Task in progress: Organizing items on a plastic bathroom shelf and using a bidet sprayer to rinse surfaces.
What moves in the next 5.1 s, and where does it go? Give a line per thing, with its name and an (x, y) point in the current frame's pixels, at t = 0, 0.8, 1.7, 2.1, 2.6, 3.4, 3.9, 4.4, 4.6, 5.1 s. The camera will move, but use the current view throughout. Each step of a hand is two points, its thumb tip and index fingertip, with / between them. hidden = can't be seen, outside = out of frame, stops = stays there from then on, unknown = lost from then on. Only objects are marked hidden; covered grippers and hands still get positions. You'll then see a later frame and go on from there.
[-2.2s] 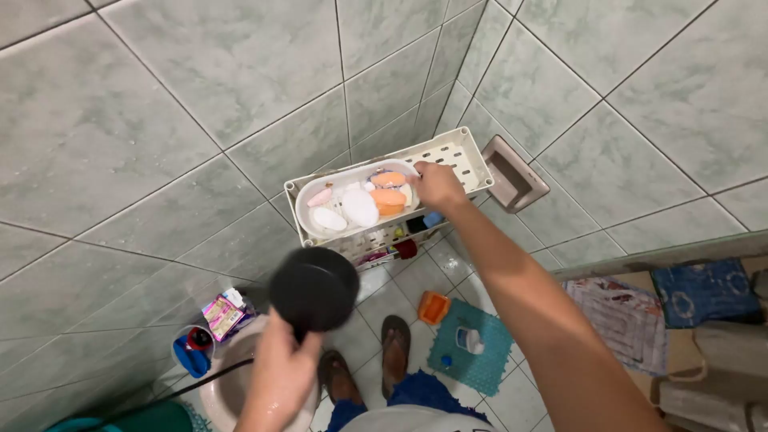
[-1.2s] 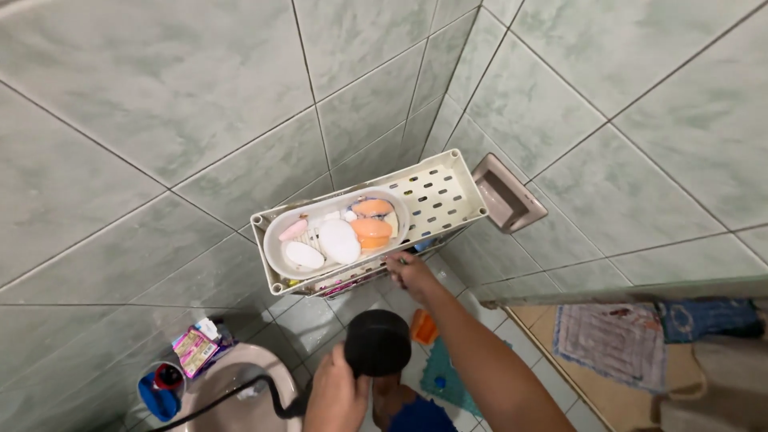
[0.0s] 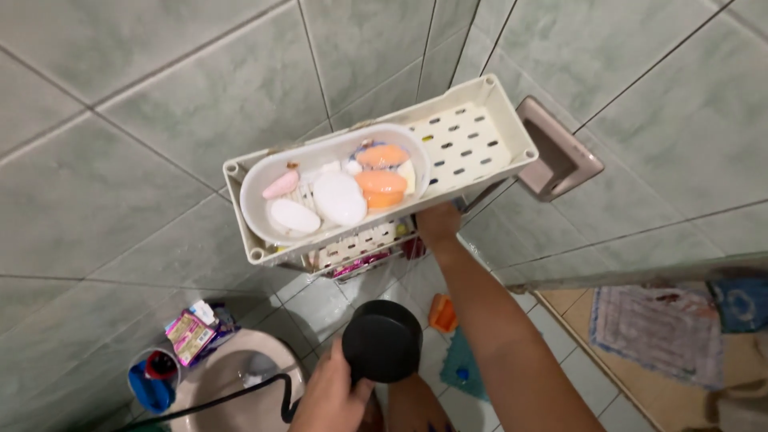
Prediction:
black shower head with hose: (382, 342) (366, 350) (352, 352) (351, 349) (370, 336) (384, 332) (357, 321) (350, 326) stops
small yellow wrapper: hidden (432, 213) (414, 217) (406, 219) (421, 273) (442, 348) stops
left hand: (370, 377)/(352, 330) (360, 385)/(346, 342) (353, 385)/(332, 347) (353, 382)/(331, 347) (378, 365)/(361, 333) (385, 362)/(366, 319) (361, 349)/(344, 313) (352, 359)/(332, 315) (353, 357)/(331, 315) (356, 360)/(335, 325)
right hand: (418, 197)/(421, 190) (427, 203)/(427, 183) (395, 228)/(402, 213) (396, 210)/(403, 209) (484, 295)/(490, 300) (394, 204)/(394, 199) (385, 167)/(381, 152) (388, 162)/(385, 142) (395, 164)/(393, 143) (411, 175)/(413, 148)

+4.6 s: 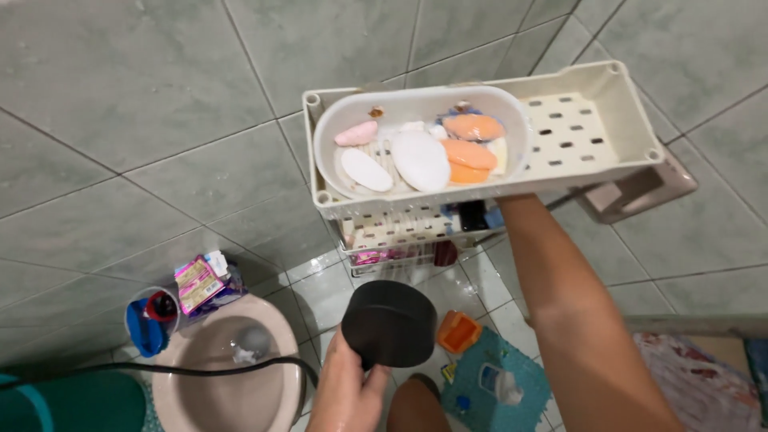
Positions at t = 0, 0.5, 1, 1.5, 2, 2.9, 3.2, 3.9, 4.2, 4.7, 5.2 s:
black shower head with hose: (389, 324) (392, 327) (425, 358) (445, 395) (491, 361) (355, 412) (367, 420) (359, 416) (394, 371) (451, 349) (426, 350)
blue and green shampoo sachets: hidden (466, 207) (444, 225) (487, 271) (645, 289) (677, 50) (564, 109) (554, 128) (602, 103) stops
left hand: (387, 359)/(371, 307) (395, 364)/(378, 318) (421, 403)/(402, 340) outside/(415, 386) outside/(478, 375) outside/(342, 401) outside/(352, 409) outside/(334, 410) outside/(363, 386) (441, 404)/(436, 368) (413, 397)/(406, 350)
right hand: (455, 164)/(458, 142) (473, 179)/(482, 150) (450, 206)/(449, 197) (471, 237)/(479, 236) (571, 245)/(573, 231) (707, 50)/(733, 33) (604, 102)/(622, 92) (558, 113)/(551, 94) (571, 244)/(564, 228) (491, 230)/(483, 213) (454, 212)/(451, 189)

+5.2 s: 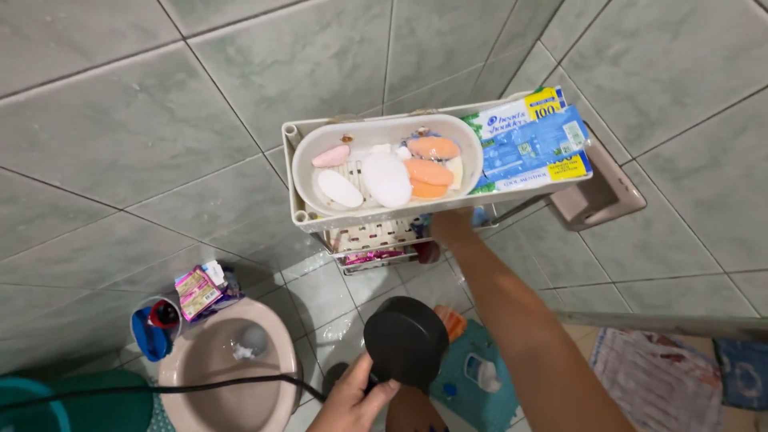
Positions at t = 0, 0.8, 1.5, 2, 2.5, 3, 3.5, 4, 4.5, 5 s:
black shower head with hose: (406, 342) (385, 338) (394, 328) (412, 342) (372, 359) (371, 366) (384, 373) (382, 380) (372, 357) (400, 355)
razors and small black item bunch: hidden hidden (431, 226) (670, 154) (635, 82) (670, 85) (647, 111) (604, 83) (631, 127) hidden
left hand: (394, 383)/(388, 342) (377, 381)/(371, 343) (382, 379)/(373, 350) (395, 405)/(386, 342) outside/(349, 365) outside/(347, 380) outside/(359, 386) outside/(353, 389) outside/(354, 382) (394, 428)/(378, 362)
right hand: (435, 212)/(432, 190) (421, 213)/(423, 191) (438, 226)/(441, 201) (600, 163)/(589, 134) (577, 117)/(564, 83) (588, 104)/(574, 95) (541, 108)/(519, 99) (539, 112)/(543, 137) (575, 129)/(562, 119) (591, 199)/(604, 208)

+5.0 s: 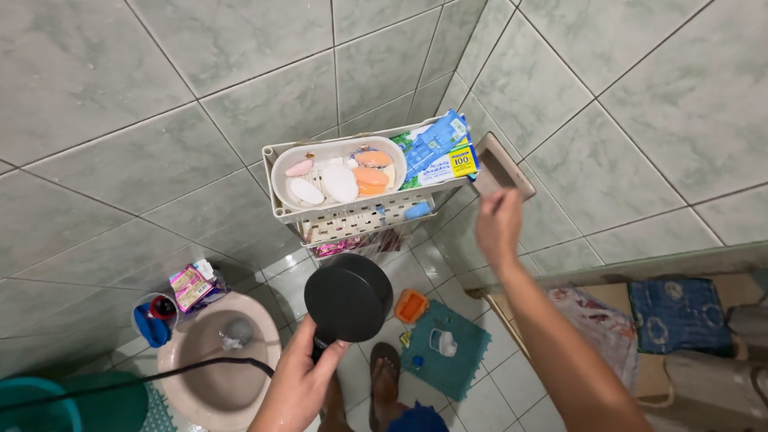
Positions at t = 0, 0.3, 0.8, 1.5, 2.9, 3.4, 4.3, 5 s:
black shower head with hose: (348, 299) (353, 301) (347, 311) (329, 302) (327, 302) (309, 303) (353, 315) (344, 287)
small light blue block: (416, 210) (416, 210) hidden hidden (485, 138) hidden hidden hidden
left hand: (344, 342)/(334, 306) (344, 341)/(336, 304) (337, 346)/(332, 310) (324, 335)/(309, 301) (325, 344)/(309, 306) (305, 348)/(286, 314) (337, 354)/(318, 331) (333, 325)/(316, 309)
right hand: (485, 195)/(494, 200) (425, 233)/(425, 223) (400, 223)/(417, 210) (391, 210)/(399, 195) (475, 142)/(472, 131) (434, 139)/(426, 125) (391, 229)/(387, 243) (353, 216)/(353, 222)

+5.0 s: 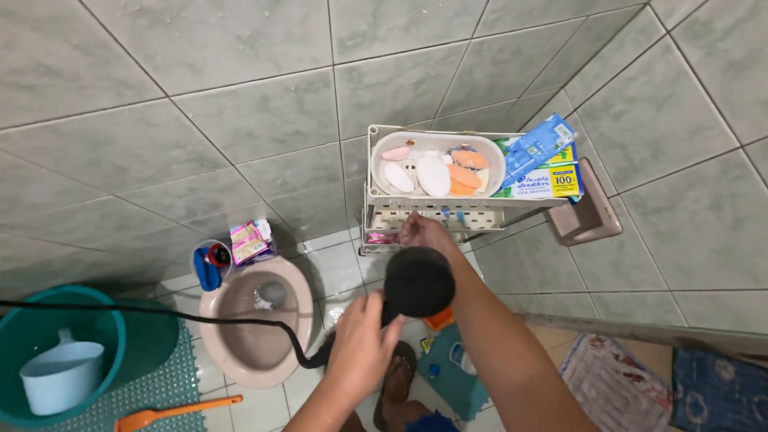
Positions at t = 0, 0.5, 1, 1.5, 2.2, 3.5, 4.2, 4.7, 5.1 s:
black shower head with hose: (419, 283) (381, 254) (384, 264) (359, 276) (187, 334) (98, 397) (97, 333) (291, 257) (356, 247)
blue scrub brush: (205, 270) (205, 270) (205, 270) (205, 270) (205, 270) (182, 282) (225, 262) (327, 295) (376, 304)
left hand: (401, 318)/(385, 298) (378, 291)/(361, 281) (376, 302)/(360, 290) (350, 316)/(333, 300) (186, 377)/(181, 370) outside/(106, 424) (152, 362)/(139, 365) (314, 302)/(299, 302) (372, 292)/(359, 289)
right hand: (414, 211)/(414, 218) (402, 207)/(412, 227) (390, 224)/(394, 227) (372, 246)/(361, 246) (233, 298)/(231, 292) (180, 294)/(176, 288) (230, 294)/(238, 259) (326, 316)/(334, 281) (377, 329)/(383, 296)

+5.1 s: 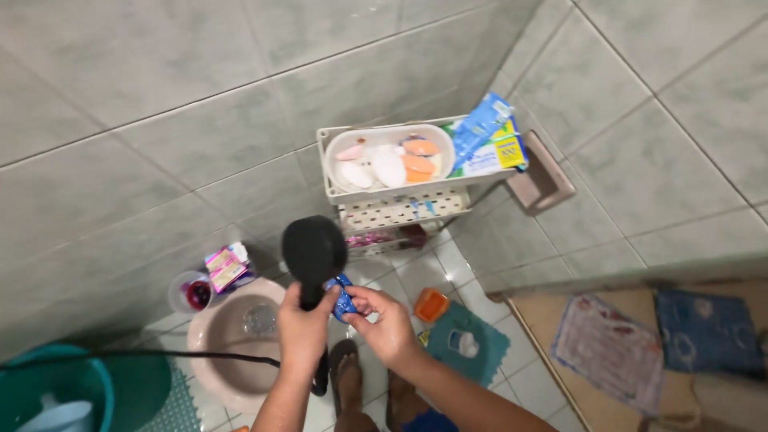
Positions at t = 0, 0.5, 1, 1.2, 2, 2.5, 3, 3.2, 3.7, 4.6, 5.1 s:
black shower head with hose: (314, 251) (331, 239) (328, 242) (335, 245) (346, 250) (334, 262) (352, 277) (356, 286) (363, 280) stops
blue scrub brush: (342, 299) (354, 291) (349, 297) (353, 300) (359, 297) (416, 249) (426, 214) hidden hidden hidden (382, 227)
left hand: (335, 287)/(324, 287) (350, 281)/(343, 276) (346, 285)/(340, 281) (351, 285)/(344, 278) (354, 287)/(348, 276) (345, 292)/(328, 276) (347, 307)/(337, 284) (347, 315)/(337, 289) (348, 308)/(339, 285) (347, 306)/(342, 278) (349, 305)/(338, 278)
right hand: (345, 320)/(346, 290) (370, 284)/(373, 263) (358, 279)/(358, 259) (362, 281)/(362, 266) (365, 301)/(366, 285) (422, 267)/(425, 249) (431, 203)/(430, 193) (416, 202)/(412, 191) (391, 210)/(392, 203) (408, 221)/(410, 225) (387, 200)/(387, 203)

